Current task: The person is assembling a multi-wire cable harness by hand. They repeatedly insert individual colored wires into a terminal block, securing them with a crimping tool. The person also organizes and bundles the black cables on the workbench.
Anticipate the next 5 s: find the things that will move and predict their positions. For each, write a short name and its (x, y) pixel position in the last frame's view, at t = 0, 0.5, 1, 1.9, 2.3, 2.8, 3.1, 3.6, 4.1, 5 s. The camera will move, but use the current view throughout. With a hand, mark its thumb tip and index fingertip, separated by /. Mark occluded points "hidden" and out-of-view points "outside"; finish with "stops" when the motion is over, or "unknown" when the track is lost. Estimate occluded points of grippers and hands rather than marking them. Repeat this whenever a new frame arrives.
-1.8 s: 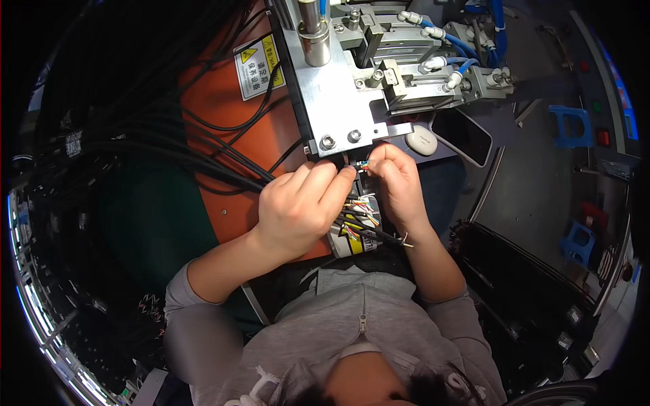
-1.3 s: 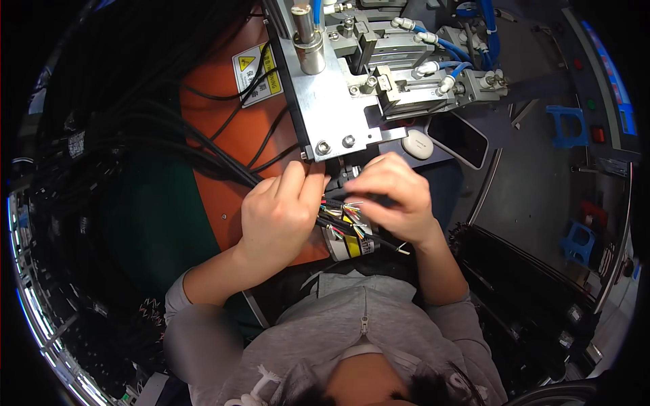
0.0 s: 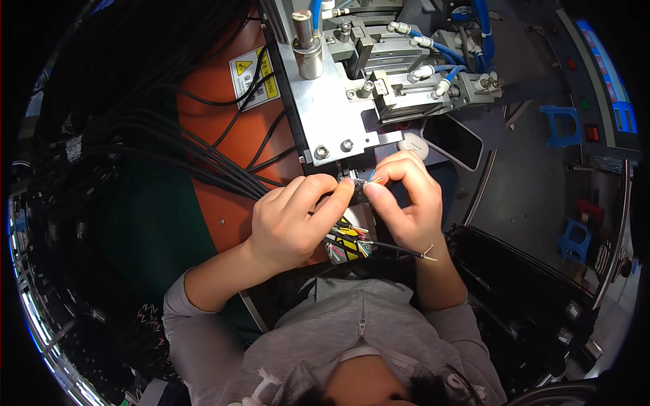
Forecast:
bundle of black multi-wire cables: (232, 177) (233, 181) (235, 180) (222, 169) (203, 175) (230, 177) (227, 176) (227, 176) (231, 179) (232, 174)
left hand: (335, 206)/(352, 180) (333, 202)/(355, 181) (330, 197)/(353, 176) (309, 199)/(310, 178) (324, 259)/(316, 233) (346, 207)/(348, 179) (346, 205)/(340, 191) (331, 200)/(335, 196) (334, 203)/(356, 184) (331, 197)/(343, 177)
right hand: (366, 185)/(377, 181) (367, 172)/(370, 170) (365, 172)/(369, 173) (360, 181)/(366, 168) (368, 205)/(377, 193) (354, 199)/(371, 183) (353, 192)/(361, 179) (359, 185)/(373, 182) (368, 174)/(372, 170) (360, 170)/(364, 165)

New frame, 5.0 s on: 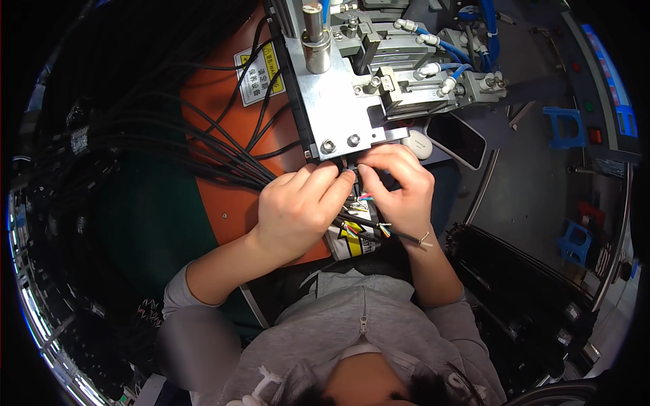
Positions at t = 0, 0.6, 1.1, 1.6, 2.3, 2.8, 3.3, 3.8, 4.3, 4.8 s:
left hand: (335, 193)/(347, 173) (314, 195)/(326, 169) (350, 243)/(354, 221) (347, 203)/(344, 188) (335, 205)/(351, 178) (338, 193)/(358, 174) (339, 193)/(351, 175) (318, 195)/(321, 177) (348, 212)/(351, 191) (347, 200)/(342, 185)
right hand: (364, 166)/(369, 161) (340, 210)/(331, 192) (378, 225)/(387, 219) (356, 196)/(360, 185) (368, 183)/(382, 179) (370, 170)/(375, 172) (367, 169)/(366, 172) (364, 202)/(355, 189) (363, 199)/(373, 187) (360, 189)/(369, 176)

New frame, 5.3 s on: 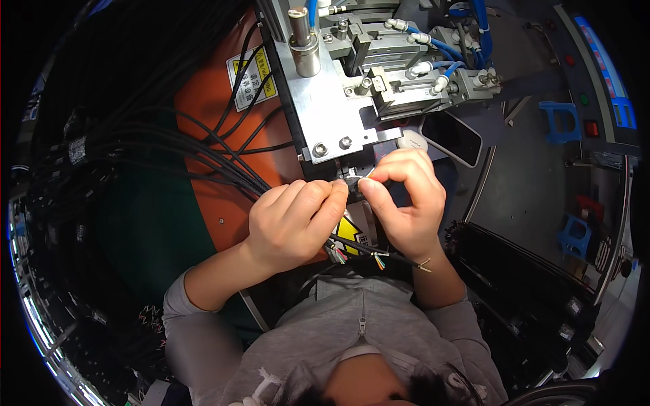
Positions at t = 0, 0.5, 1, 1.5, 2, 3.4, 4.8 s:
left hand: (331, 206)/(342, 180) (333, 201)/(353, 183) (331, 197)/(350, 176) (312, 202)/(321, 184) (346, 217)/(356, 191) (336, 196)/(332, 192) (335, 198)/(344, 179)
right hand: (362, 180)/(374, 176) (371, 174)/(373, 174) (362, 171)/(368, 171) (356, 166)/(362, 167) (369, 208)/(379, 194) (348, 181)/(363, 182) (362, 171)/(368, 173)

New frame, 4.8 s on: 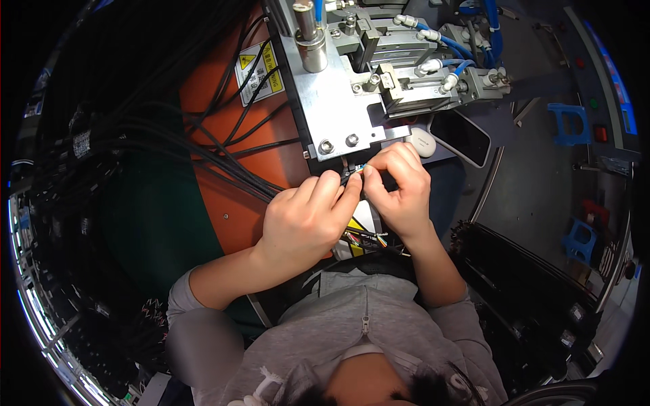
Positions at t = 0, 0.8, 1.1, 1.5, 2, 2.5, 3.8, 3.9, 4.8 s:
bundle of black multi-wire cables: (238, 173) (232, 164) (226, 159) (229, 159) (226, 170) (235, 175) (221, 166) (220, 164) (227, 169)
left hand: (341, 195)/(351, 176) (322, 194)/(324, 180) (341, 200)/(339, 174) (352, 200)/(351, 183) (345, 198)/(342, 189) (342, 203)/(361, 179) (317, 189)/(318, 175) (323, 193)/(321, 177) (364, 258)/(335, 215)
right hand: (369, 168)/(375, 170) (373, 166)/(379, 158) (371, 212)/(375, 200) (359, 188)/(369, 167) (356, 180)/(370, 179) (375, 175)/(378, 171) (397, 231)/(399, 211) (411, 249)/(416, 235) (389, 207)/(391, 196)

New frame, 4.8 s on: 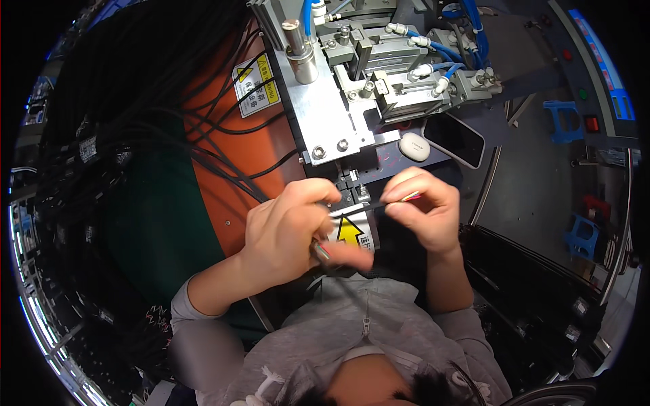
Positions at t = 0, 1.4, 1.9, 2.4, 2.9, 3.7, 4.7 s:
bundle of black multi-wire cables: (230, 175) (244, 178) (245, 180) (240, 168) (229, 167) (237, 173) (245, 168)
left hand: (361, 258)/(332, 216) (343, 217)/(360, 192) (336, 201)/(350, 179) (328, 199)/(336, 181) (332, 197)/(325, 180) (349, 220)/(345, 207) (333, 204)/(339, 192)
right hand: (384, 209)/(386, 199) (373, 186)/(377, 182) (366, 173)/(372, 175) (362, 166)/(367, 166) (407, 249)/(404, 226) (359, 206)/(362, 189) (367, 195)/(379, 188)

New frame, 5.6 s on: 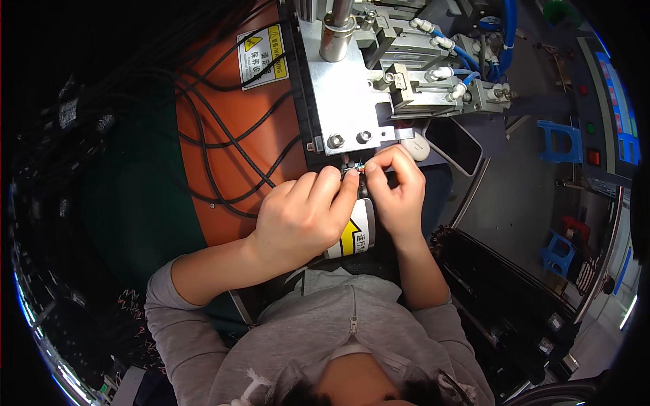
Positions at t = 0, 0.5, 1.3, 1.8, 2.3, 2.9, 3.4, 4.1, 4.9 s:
bundle of black multi-wire cables: (244, 156) (245, 140) (249, 148) (244, 142) (231, 154) (243, 145) (249, 143) (247, 150) (228, 101)
left hand: (334, 191)/(349, 172) (330, 188)/(344, 171) (342, 216)/(358, 193) (350, 197)/(347, 183) (329, 188)/(338, 180) (326, 186)/(338, 177) (328, 193)/(349, 176) (336, 186)/(358, 170) (310, 182)/(311, 172)
right hand: (368, 167)/(371, 167) (368, 163)/(373, 160) (366, 222)/(385, 207) (357, 188)/(369, 178) (359, 176)/(372, 178) (363, 177)/(378, 175) (371, 186)/(377, 182) (369, 165)/(371, 166) (394, 155)/(393, 157)

